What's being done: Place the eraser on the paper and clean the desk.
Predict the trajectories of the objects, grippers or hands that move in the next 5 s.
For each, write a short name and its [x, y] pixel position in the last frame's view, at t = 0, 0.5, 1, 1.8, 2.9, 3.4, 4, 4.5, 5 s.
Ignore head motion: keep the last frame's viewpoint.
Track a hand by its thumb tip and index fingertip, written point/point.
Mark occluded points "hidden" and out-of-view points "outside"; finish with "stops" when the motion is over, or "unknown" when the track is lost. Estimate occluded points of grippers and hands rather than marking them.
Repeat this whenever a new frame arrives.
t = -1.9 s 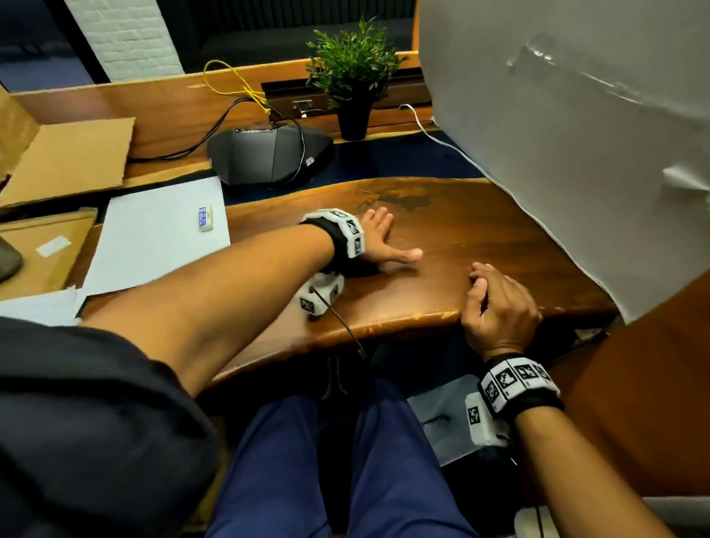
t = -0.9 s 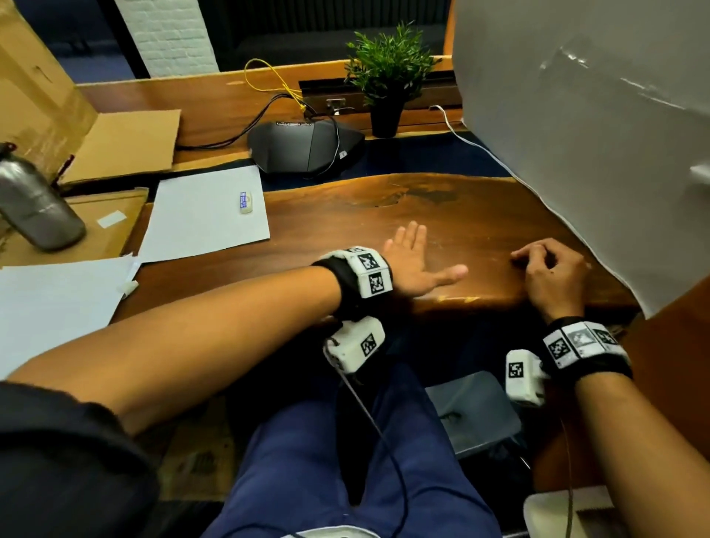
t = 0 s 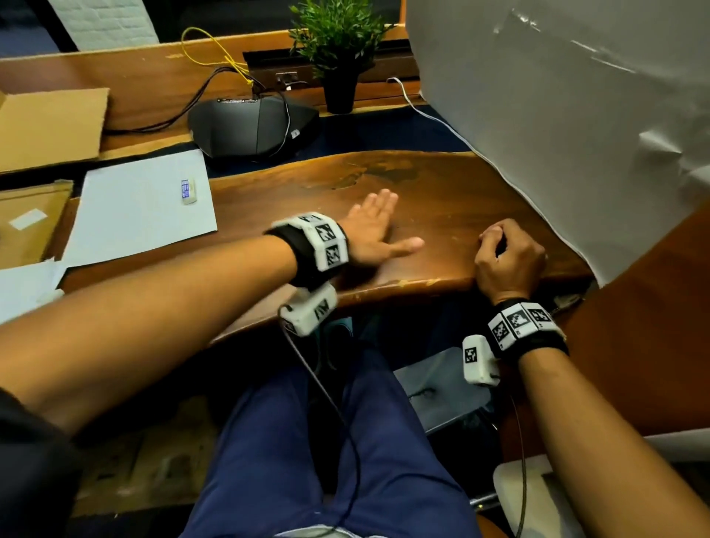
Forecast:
white plastic waste bin: [442, 390] [442, 390] [442, 390] [442, 390] [442, 390] [442, 390] [442, 390] [442, 390] [430, 381]
left hand: [418, 243]/[391, 196] [441, 281]/[425, 224] [395, 269]/[337, 228] [439, 257]/[409, 209] [369, 212]/[338, 184] [439, 248]/[431, 223] [402, 241]/[426, 217] [362, 285]/[374, 235] [362, 284]/[377, 231]
right hand: [499, 228]/[488, 240] [500, 229]/[491, 239] [501, 228]/[493, 241] [521, 226]/[502, 235] [513, 226]/[498, 236] [513, 225]/[497, 234] [516, 228]/[497, 237] [416, 391]/[413, 382] [432, 418]/[431, 419]

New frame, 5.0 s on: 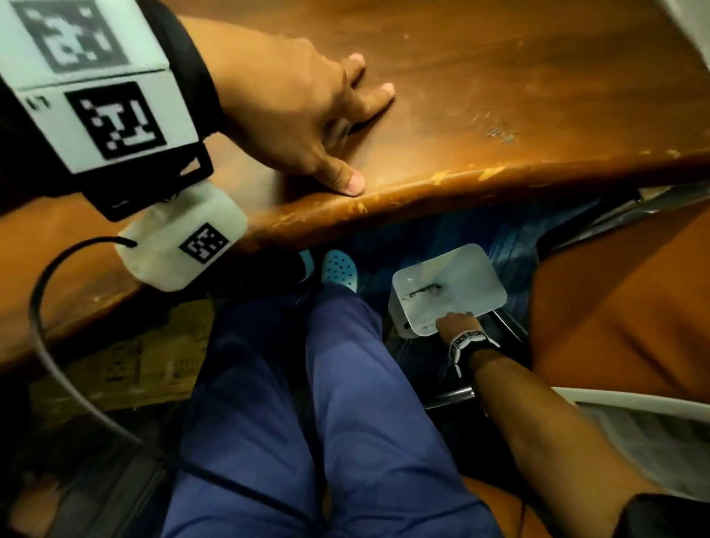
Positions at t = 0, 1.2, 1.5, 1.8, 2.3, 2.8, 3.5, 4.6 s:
white plastic waste bin: [446, 291] [493, 373] [507, 389] [507, 396] [505, 401] [509, 407] [504, 409] [514, 408]
left hand: [368, 181]/[390, 76] [489, 219]/[545, 106] [448, 283]/[525, 156] [495, 205]/[548, 100] [513, 164]/[497, 150] [509, 210]/[554, 211] [563, 121]/[543, 90] [527, 212]/[603, 156]
right hand: [444, 326]/[442, 324] [489, 311]/[472, 303] [504, 309]/[483, 300] [501, 311]/[484, 299] [499, 304]/[482, 297] [493, 315]/[475, 297] [500, 320]/[480, 306] [502, 317]/[483, 309]

